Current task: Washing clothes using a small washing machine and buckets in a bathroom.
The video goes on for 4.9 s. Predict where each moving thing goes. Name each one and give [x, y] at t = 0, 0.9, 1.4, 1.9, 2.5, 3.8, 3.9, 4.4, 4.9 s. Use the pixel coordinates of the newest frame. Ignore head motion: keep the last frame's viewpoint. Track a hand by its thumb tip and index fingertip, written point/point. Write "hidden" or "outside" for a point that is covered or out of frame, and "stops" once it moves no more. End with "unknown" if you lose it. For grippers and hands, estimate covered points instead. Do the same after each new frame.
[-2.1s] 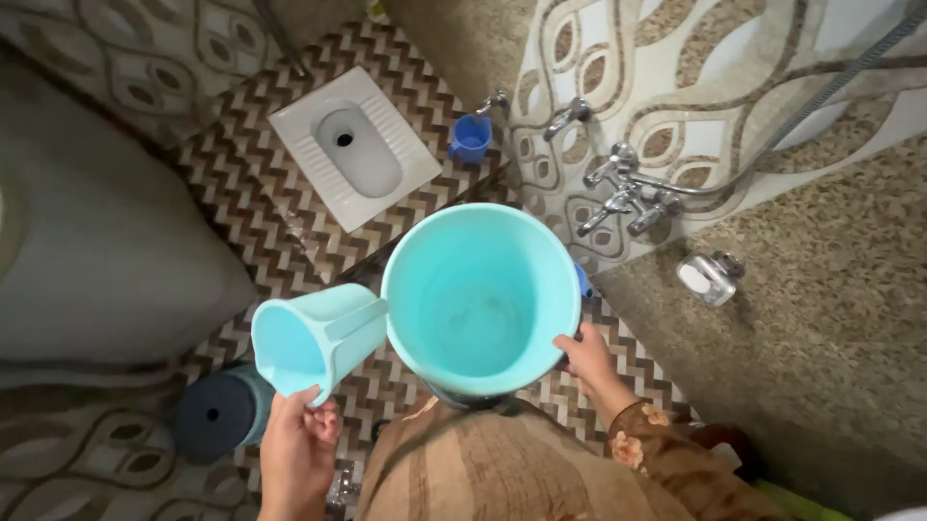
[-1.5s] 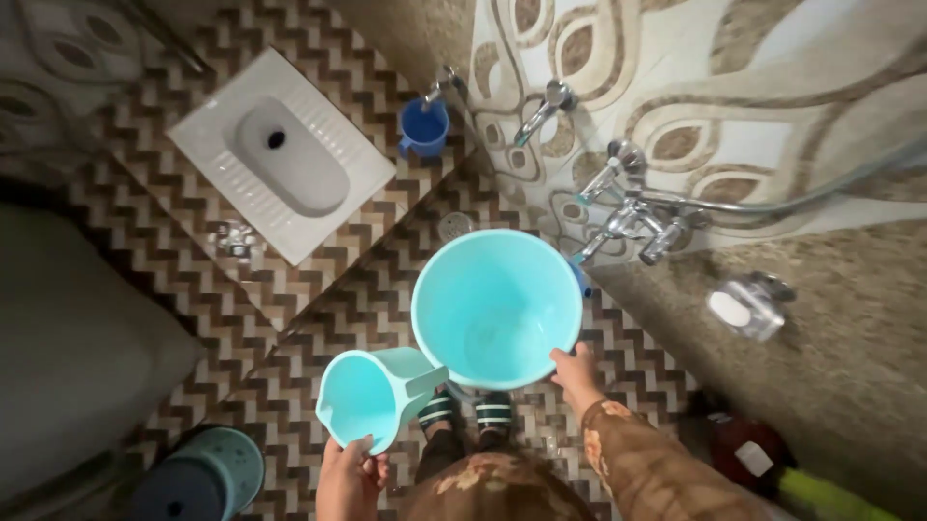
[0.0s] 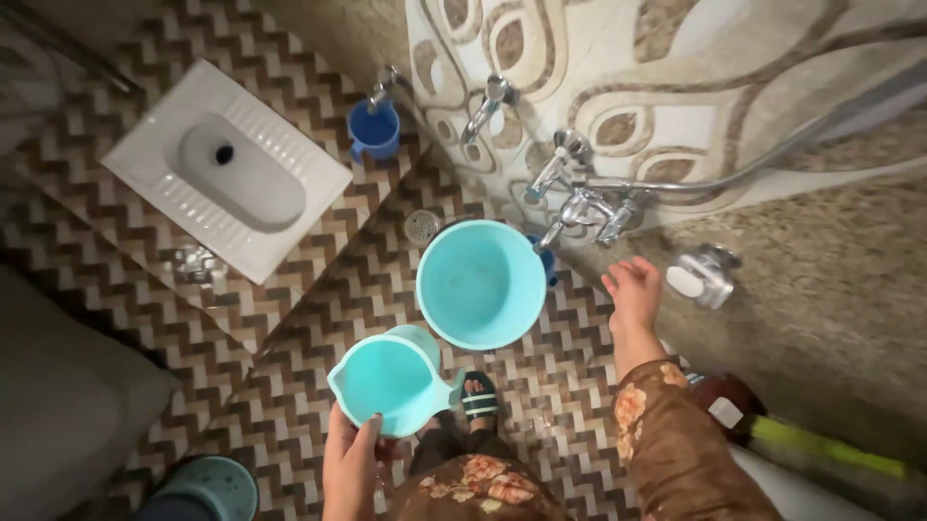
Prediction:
turquoise plastic mug: [391, 381] [556, 393] outside outside outside hidden hidden hidden hidden
left hand: [375, 411]/[368, 392] [530, 443]/[500, 366] [608, 505]/[626, 435] outside outside [378, 477]/[381, 425] [380, 475]/[381, 425] [417, 452]/[413, 417] [455, 432]/[450, 400]
right hand: [619, 265]/[634, 256] [583, 435]/[652, 394] outside outside outside [604, 324]/[612, 295] [595, 289]/[600, 267] [605, 251]/[593, 229] [627, 274]/[615, 241]

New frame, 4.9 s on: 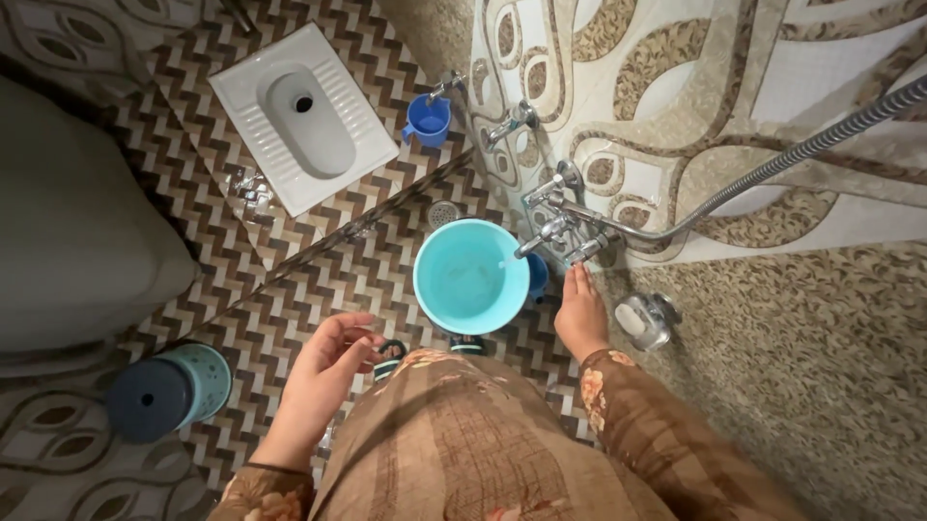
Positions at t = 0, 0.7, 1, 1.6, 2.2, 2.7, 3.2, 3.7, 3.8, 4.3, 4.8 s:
large turquoise bucket: [471, 276] [471, 276] [471, 276] [471, 276] [458, 287] [409, 316] [409, 316] hidden hidden hidden hidden
left hand: [366, 340]/[373, 320] [367, 348]/[373, 328] [363, 355]/[368, 334] [336, 373]/[344, 350] [181, 456]/[191, 427] outside outside outside outside outside outside
right hand: [571, 298]/[571, 268] [572, 303]/[572, 277] [571, 305]/[572, 276] [554, 308]/[551, 278] [498, 326]/[495, 305] [378, 328]/[369, 308] [272, 281]/[263, 263] [171, 170]/[160, 161] [137, 168]/[127, 160] outside outside

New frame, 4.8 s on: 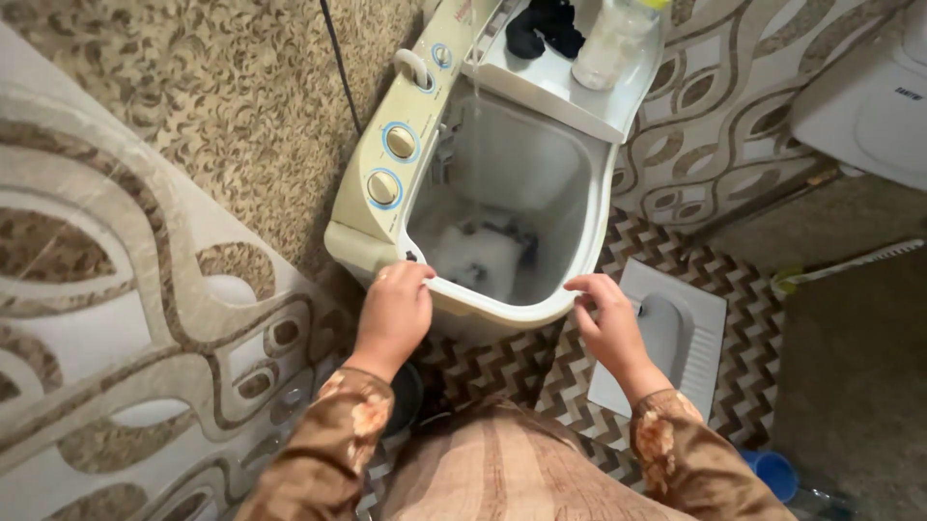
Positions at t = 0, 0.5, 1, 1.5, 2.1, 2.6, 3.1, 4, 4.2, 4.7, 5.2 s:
left hand: [421, 284]/[427, 272] [452, 258]/[458, 262] [455, 253]/[458, 260] stops
right hand: [578, 303]/[568, 286] [533, 278]/[532, 280] stops

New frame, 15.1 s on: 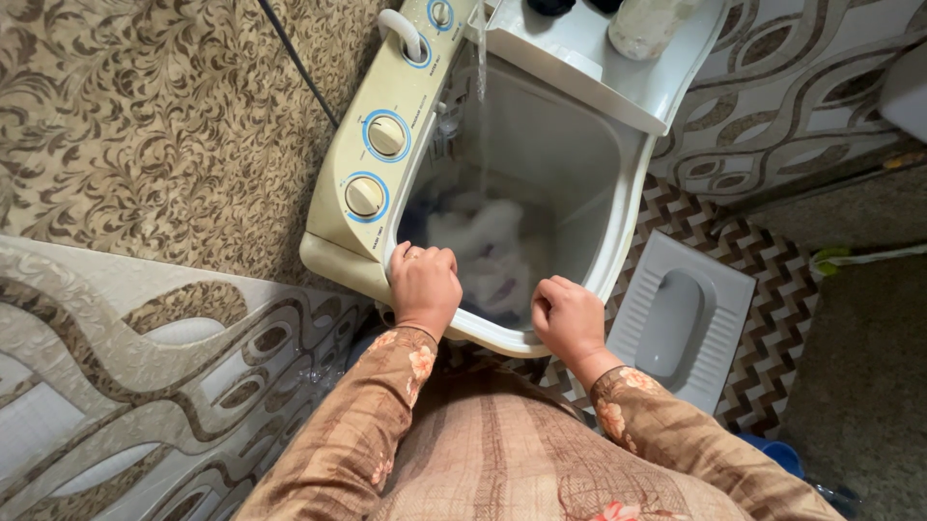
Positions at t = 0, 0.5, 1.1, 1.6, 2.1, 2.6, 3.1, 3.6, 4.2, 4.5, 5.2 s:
wet grey patterned garment: hidden hidden hidden [479, 238] [479, 238] [466, 235] [475, 233] [630, 20] [444, 334] [444, 334] hidden
left hand: [447, 266]/[452, 274] [447, 265]/[451, 274] [446, 264]/[451, 274] [447, 265]/[450, 275] [441, 272]/[445, 271] [437, 265]/[441, 264] [447, 260]/[448, 269] [443, 259]/[445, 268] [428, 200]/[432, 160] [366, 158]/[356, 94] [422, 270]/[421, 233]
right hand: [539, 298]/[540, 303] [538, 297]/[539, 303] [538, 297]/[539, 302] [532, 314]/[533, 306] [424, 268]/[427, 272] [417, 257]/[418, 264] [502, 208]/[500, 220] outside [538, 133]/[528, 133] outside [533, 123]/[532, 118]

